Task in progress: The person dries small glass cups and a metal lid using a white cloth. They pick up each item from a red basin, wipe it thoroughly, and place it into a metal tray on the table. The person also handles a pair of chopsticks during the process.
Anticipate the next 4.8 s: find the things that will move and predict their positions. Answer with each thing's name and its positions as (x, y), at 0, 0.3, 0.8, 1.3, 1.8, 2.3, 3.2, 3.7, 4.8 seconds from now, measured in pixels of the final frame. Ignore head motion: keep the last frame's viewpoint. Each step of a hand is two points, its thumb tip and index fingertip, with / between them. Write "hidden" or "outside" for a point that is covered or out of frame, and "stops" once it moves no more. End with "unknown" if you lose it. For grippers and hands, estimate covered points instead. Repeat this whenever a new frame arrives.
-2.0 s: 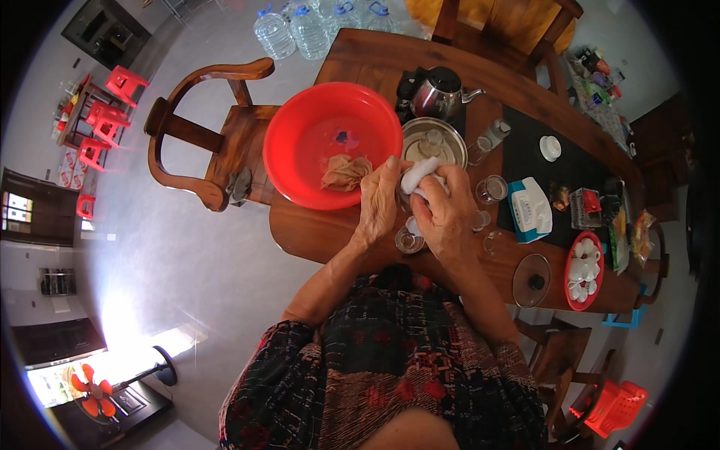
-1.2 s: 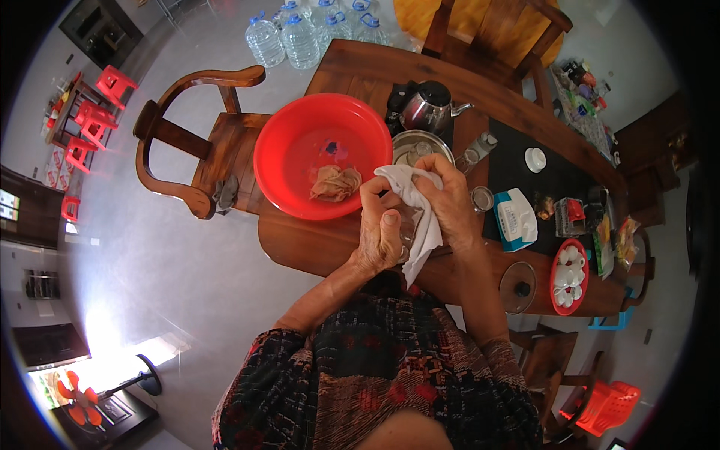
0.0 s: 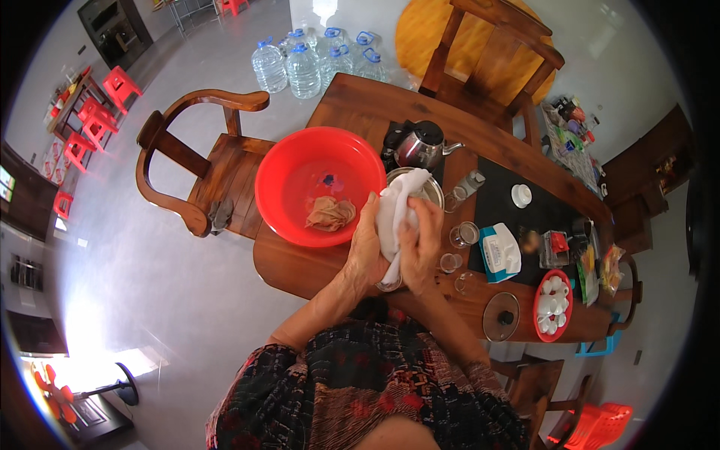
white cloth: (396, 216) (392, 215) (385, 206) (411, 211) (411, 215) (398, 213) (406, 236) (419, 216) (406, 244)
left hand: (372, 198)/(403, 199) (376, 202)/(405, 204) (356, 198)/(388, 194) (375, 196)/(405, 195) (380, 201)/(408, 199) (362, 190)/(396, 194) (392, 214)/(404, 208) (384, 202)/(416, 213) (406, 225)/(407, 216)
right hand: (402, 224)/(409, 204) (403, 219)/(406, 203) (385, 226)/(400, 202) (424, 212)/(426, 200) (424, 207)/(423, 197) (421, 229)/(423, 216) (418, 226)/(409, 222) (419, 240)/(425, 221) unknown

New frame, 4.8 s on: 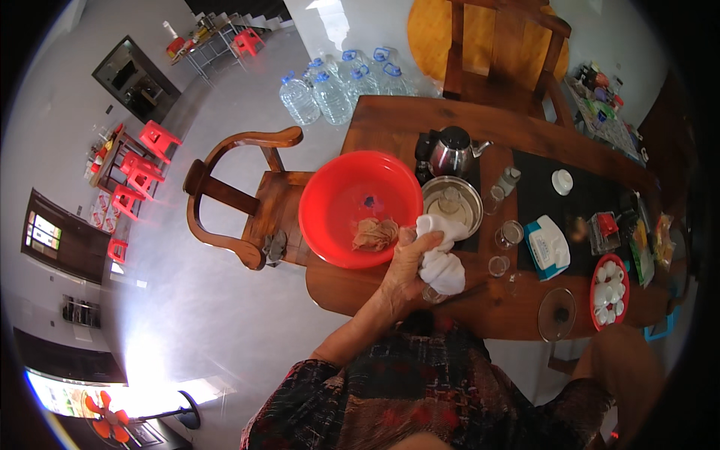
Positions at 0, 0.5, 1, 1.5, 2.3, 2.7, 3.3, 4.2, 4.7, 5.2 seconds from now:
white cloth: (441, 254) (439, 251) (435, 239) (439, 265) (461, 256) (431, 256) (410, 234) (453, 254) (437, 245) (443, 252)
left hand: (439, 235)/(440, 227) (437, 233)/(437, 225) (422, 220)/(428, 210) (403, 219)/(433, 216) (451, 257)/(453, 222) (418, 239)/(437, 223) (387, 211)/(426, 208) (424, 244)/(420, 230) (414, 258)/(406, 219) (436, 257)/(440, 233)

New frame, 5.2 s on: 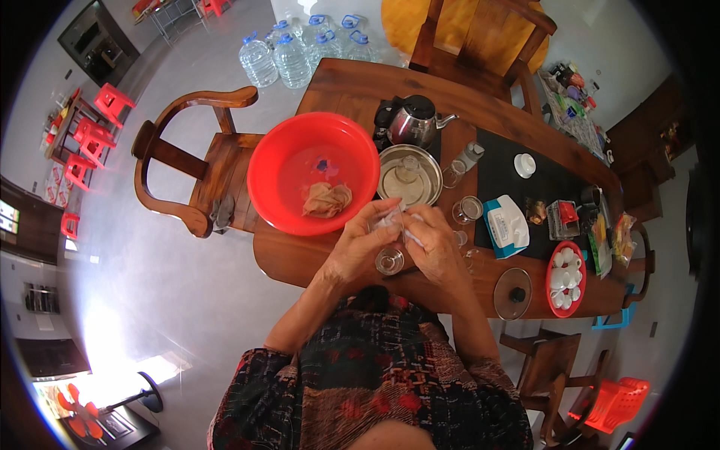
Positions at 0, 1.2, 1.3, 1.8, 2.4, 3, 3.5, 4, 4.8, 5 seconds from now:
white cloth: (402, 223) (489, 264) (488, 262) (487, 257) (480, 261) (467, 268) (461, 273) (449, 270) (411, 201) (376, 192)
small glass cup: (390, 222) (408, 167) stops
small glass cup: (389, 261) (389, 261) (389, 261) (389, 261) (389, 261) (386, 259) (387, 256) (302, 149) (340, 178) (348, 196)
left hand: (394, 227)/(399, 203) (416, 197)/(416, 177) (417, 197)/(420, 180) (415, 193)/(423, 181) (399, 224)/(397, 203) (388, 272)/(381, 244) (395, 267)/(382, 239) (304, 153)/(316, 125) (356, 197)/(339, 158) (371, 213)/(353, 169)
right hand: (406, 238)/(396, 219) (503, 261)/(491, 246) (503, 260)/(490, 245) (501, 255)/(488, 240) (495, 257)/(482, 242) (481, 265)/(471, 249) (476, 268)/(466, 252) (463, 265)/(452, 249) (421, 210)/(413, 186) (387, 205)/(380, 179)

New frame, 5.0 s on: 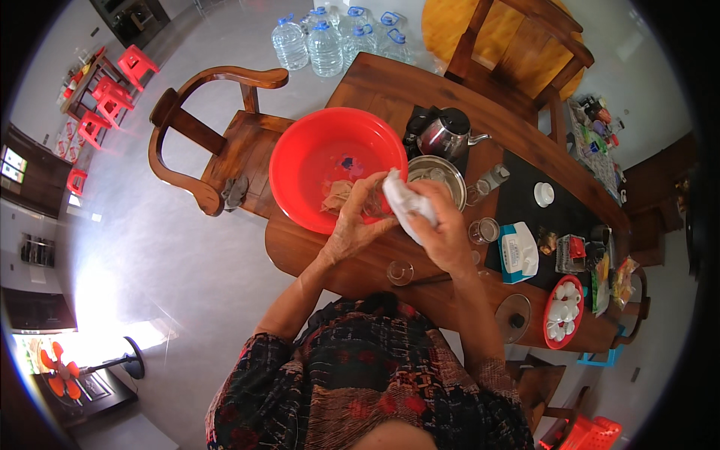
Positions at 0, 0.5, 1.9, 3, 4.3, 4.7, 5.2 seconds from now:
white cloth: (407, 204) (395, 247) (385, 216) (422, 234) (352, 213) (376, 213) (365, 227)
small glass cup: (377, 202) (381, 241) hidden hidden hidden hidden hidden
left hand: (396, 222)/(386, 175) (399, 262)/(395, 222) (374, 210)/(390, 198) (398, 216)/(426, 214) (365, 214)/(375, 206) (369, 218)/(385, 215) (368, 209)/(384, 206)
right hand: (415, 219)/(413, 191) (408, 258)/(392, 241) (387, 237)/(399, 206) (436, 233)/(440, 210) (364, 231)/(359, 207) (385, 210)/(380, 202) (370, 235)/(380, 207)

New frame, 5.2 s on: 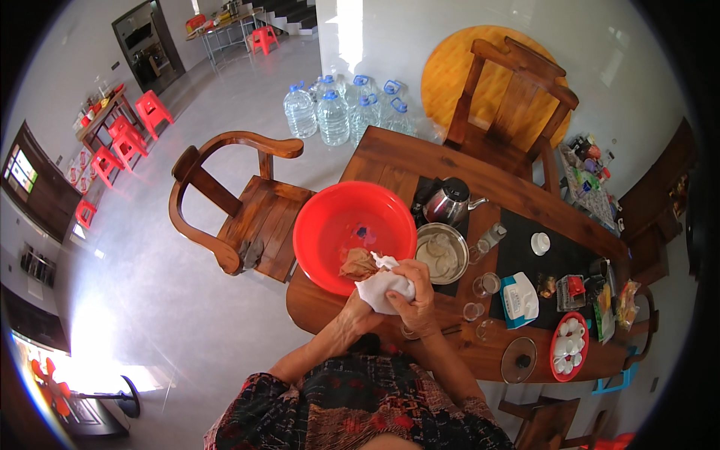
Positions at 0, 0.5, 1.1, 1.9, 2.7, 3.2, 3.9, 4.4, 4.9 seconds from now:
white cloth: (384, 287) (390, 278) (398, 281) (409, 293) (386, 297) (394, 307) (400, 307) (389, 284) (400, 305)
left hand: (384, 272)/(398, 269) (380, 277)/(392, 271) (387, 281)/(399, 290) (376, 274)/(392, 275) (376, 277)/(388, 270) (379, 276)/(392, 279) (362, 267)/(380, 278) (381, 283)/(380, 283) (365, 266)/(370, 273)
right hand: (388, 293)/(396, 270) (397, 278)/(399, 267) (407, 269)/(401, 262) (400, 288)/(404, 274) (397, 310)/(392, 281) (396, 310)/(388, 291) (405, 308)/(400, 292) (383, 296)/(392, 280) (400, 312)/(399, 291)

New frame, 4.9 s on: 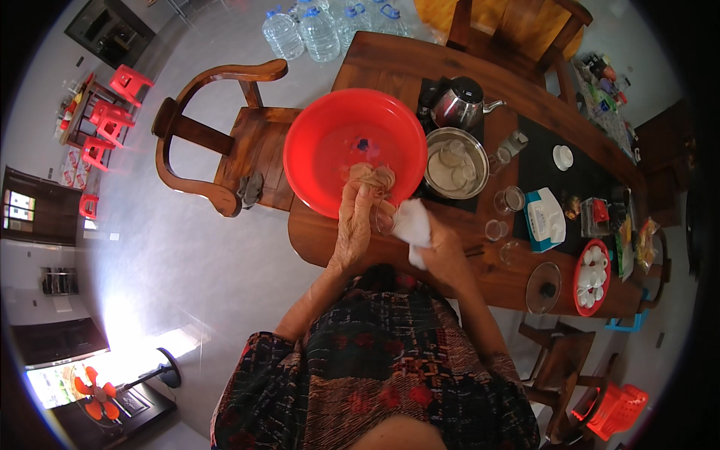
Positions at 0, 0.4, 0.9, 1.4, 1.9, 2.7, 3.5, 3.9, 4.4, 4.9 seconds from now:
white cloth: (414, 228) (401, 217) (412, 217) (412, 192) (383, 206) (408, 194) (390, 221) (429, 220) (516, 251) (512, 263)
small glass cup: (384, 218) (380, 210) (389, 215) (387, 209) (385, 206) (383, 202) (384, 206) (401, 214) (440, 165) (464, 169)
left hand: (367, 186)/(375, 193) (387, 211)/(383, 192) (385, 202)/(386, 188) (378, 197)/(390, 188) (384, 196)/(398, 186) (374, 192)/(385, 176) (389, 211)/(398, 186) (400, 205)/(404, 185) (448, 181)/(447, 148) (462, 184)/(475, 159)
right hand: (414, 238)/(411, 212) (396, 227)/(397, 200) (406, 220)/(406, 204) (401, 202)/(402, 183) (383, 218)/(391, 185) (397, 208)/(403, 184) (396, 232)/(390, 208) (428, 218)/(422, 200) (514, 252)/(521, 233) (511, 264)/(517, 247)

